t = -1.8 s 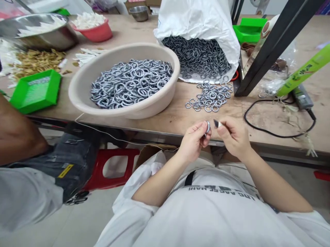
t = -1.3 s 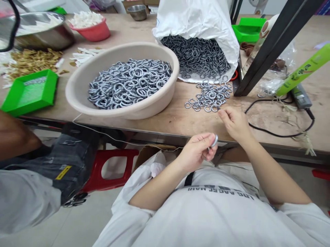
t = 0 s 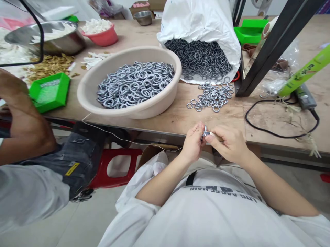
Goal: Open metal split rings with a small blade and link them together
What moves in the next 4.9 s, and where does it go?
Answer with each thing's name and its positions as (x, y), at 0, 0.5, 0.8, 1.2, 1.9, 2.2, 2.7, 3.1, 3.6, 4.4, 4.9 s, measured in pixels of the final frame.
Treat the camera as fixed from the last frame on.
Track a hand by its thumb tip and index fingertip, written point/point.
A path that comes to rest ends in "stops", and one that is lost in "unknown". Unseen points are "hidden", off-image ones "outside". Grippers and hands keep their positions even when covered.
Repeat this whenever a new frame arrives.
small blade with pale handle: (208, 134) (218, 115) (216, 108) (218, 124) (220, 118) (210, 130) (215, 108) (201, 107) (215, 123) (215, 109) (215, 122)
bunch of silver-grey rings: (205, 132) (209, 140) (202, 132) (210, 127) (207, 129) (206, 130) (204, 135) (184, 129) (206, 128) (203, 137) (196, 132)
silver-grey metal ring: hidden hidden hidden hidden hidden hidden (200, 108) (200, 108) (200, 108) (200, 108) (201, 123)
left hand: (203, 121)/(203, 134) (210, 128)/(208, 144) (202, 124)/(201, 130) (210, 121)/(210, 128) (209, 121)/(208, 130) (209, 121)/(206, 131) (207, 129)/(206, 140) (187, 125)/(190, 121) (206, 120)/(207, 129) (207, 127)/(202, 138) (198, 123)/(197, 126)
right hand: (208, 138)/(213, 143) (218, 116)/(220, 123) (215, 111)/(218, 111) (208, 129)/(212, 129) (215, 121)/(213, 125) (210, 134)/(218, 140) (211, 109)/(214, 113) (203, 109)/(206, 108) (205, 126)/(207, 122) (210, 112)/(213, 115) (209, 123)/(209, 124)

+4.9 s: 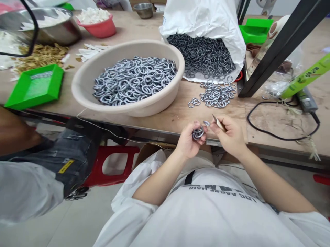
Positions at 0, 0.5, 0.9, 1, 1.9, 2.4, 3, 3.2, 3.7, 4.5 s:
small blade with pale handle: (218, 122) (218, 131) (213, 134) (211, 135) (200, 103) (217, 124) (210, 134) (213, 112) (199, 95) (219, 130)
bunch of silver-grey rings: (198, 132) (209, 133) (207, 134) (207, 135) (185, 133) (205, 132) (205, 135) (205, 142) (184, 134) (205, 136)
silver-grey metal ring: hidden hidden hidden hidden hidden (196, 100) (196, 100) (196, 100) (198, 102) (211, 127)
left hand: (200, 124)/(199, 126) (213, 124)/(212, 133) (209, 122)/(209, 135) (209, 122)/(209, 135) (189, 120)/(190, 121) (206, 121)/(206, 132) (205, 122)/(205, 132) (207, 130)/(205, 141) (187, 120)/(190, 124) (208, 125)/(206, 133)
right hand: (212, 123)/(212, 124) (208, 135)/(210, 125) (213, 136)/(216, 139) (211, 140)/(217, 144) (199, 105)/(201, 107) (211, 123)/(208, 122) (207, 139)/(215, 145) (213, 117)/(218, 127) (197, 99)/(199, 96) (208, 132)/(212, 131)

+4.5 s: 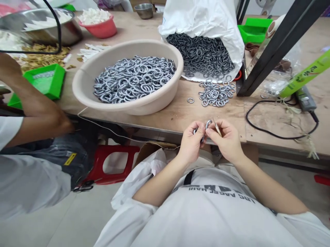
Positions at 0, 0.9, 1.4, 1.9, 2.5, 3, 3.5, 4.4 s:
small blade with pale handle: (217, 128) (209, 132) (212, 107) (205, 103) (220, 113) (211, 123) (220, 114) (224, 111)
bunch of silver-grey rings: (203, 134) (202, 137) (197, 142) (177, 130) (203, 134) (209, 141) hidden hidden
silver-grey metal ring: (190, 101) (190, 101) (190, 101) (196, 110) hidden hidden hidden hidden
left hand: (205, 122)/(204, 131) (206, 124)/(204, 133) (203, 132)/(201, 143) (184, 119)/(183, 124) (208, 127)/(206, 134) (215, 133)/(210, 145) (155, 75)/(141, 60) (205, 96)/(204, 99)
right hand: (206, 129)/(210, 129) (209, 135)/(213, 139) (209, 109)/(211, 113) (199, 106)/(200, 111) (212, 116)/(211, 122) (213, 125)/(220, 135) (221, 116)/(226, 125) (225, 114)/(224, 121)

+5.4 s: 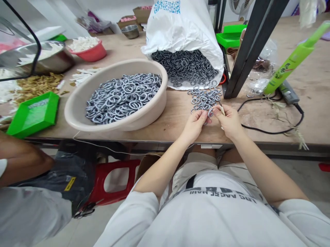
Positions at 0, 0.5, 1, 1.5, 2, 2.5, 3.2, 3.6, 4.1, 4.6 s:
small blade with pale handle: (222, 109) (215, 119) (207, 128) (207, 130) (212, 122) (212, 124) (218, 125) (208, 125) (202, 138) (214, 124)
bunch of silver-grey rings: (209, 117) (206, 122) (204, 125) (205, 126) (198, 133) (201, 128) (196, 134) (198, 133) (200, 134) (202, 139)
left hand: (207, 111)/(210, 116) (207, 115)/(210, 125) (202, 119)/(202, 132) (204, 120)/(204, 133) (197, 130)/(202, 132) (203, 125)/(204, 125) (197, 124)/(199, 133) (197, 126)/(200, 135) (197, 127)/(199, 137) (200, 130)/(201, 141)
right hand: (213, 109)/(211, 112) (206, 120)/(205, 122) (205, 132)/(208, 137) (204, 136)/(208, 141) (207, 126)/(209, 119) (204, 126)/(206, 128) (205, 130)/(207, 121) (203, 129)/(204, 133) (201, 141)/(209, 149) (211, 129)/(218, 138)

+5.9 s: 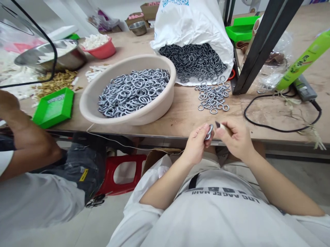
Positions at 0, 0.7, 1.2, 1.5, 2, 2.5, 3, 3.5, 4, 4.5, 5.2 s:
small blade with pale handle: (219, 126) (220, 111) (218, 117) (218, 124) (208, 134) (213, 127) (225, 116) (214, 127) (208, 136) (210, 108) (212, 116)
bunch of silver-grey rings: (209, 132) (207, 136) (201, 137) (207, 129) (205, 132) (201, 135) (198, 137) (207, 134) (204, 134) (192, 138) (196, 129)
silver-grey metal ring: (213, 111) (213, 111) (209, 121) hidden hidden hidden hidden hidden hidden hidden hidden
silver-grey metal ring: (226, 108) (226, 108) (226, 108) (226, 108) (226, 108) (226, 108) (215, 121) hidden hidden hidden hidden
left hand: (211, 124)/(209, 136) (210, 129)/(207, 139) (204, 117)/(203, 125) (206, 121)/(205, 132) (206, 121)/(204, 133) (210, 127)/(207, 138) (200, 124)/(201, 127) (206, 124)/(209, 136) (206, 123)/(205, 135) (196, 127)/(194, 139) (206, 126)/(205, 129)
right hand: (215, 128)/(215, 131) (219, 113)/(221, 117) (211, 117)/(214, 123) (211, 123)/(214, 124) (206, 139)/(215, 145) (209, 126)/(211, 125) (215, 118)/(216, 122) (207, 129)/(209, 127) (206, 141)/(215, 145) (203, 111)/(209, 113) (205, 119)/(210, 127)

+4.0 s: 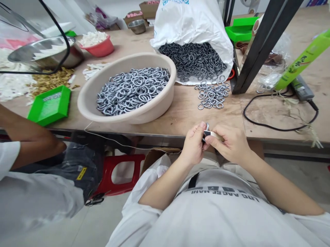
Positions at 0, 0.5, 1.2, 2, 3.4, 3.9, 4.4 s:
small blade with pale handle: (209, 134) (210, 106) (213, 115) (209, 135) (240, 109) stops
bunch of silver-grey rings: (205, 132) (193, 136) (197, 128) (204, 137) hidden hidden hidden
left hand: (207, 121)/(206, 134) (197, 125)/(195, 138) (207, 125)/(206, 128) (206, 123)/(206, 137) (147, 76)/(142, 71) (157, 81)/(141, 64) (205, 90)/(207, 85)
right hand: (207, 139)/(216, 143) (204, 109)/(209, 112) (206, 118)/(210, 125) (209, 139)/(216, 143) (243, 111)/(242, 120) (242, 112)/(242, 121) (245, 111)/(239, 119)

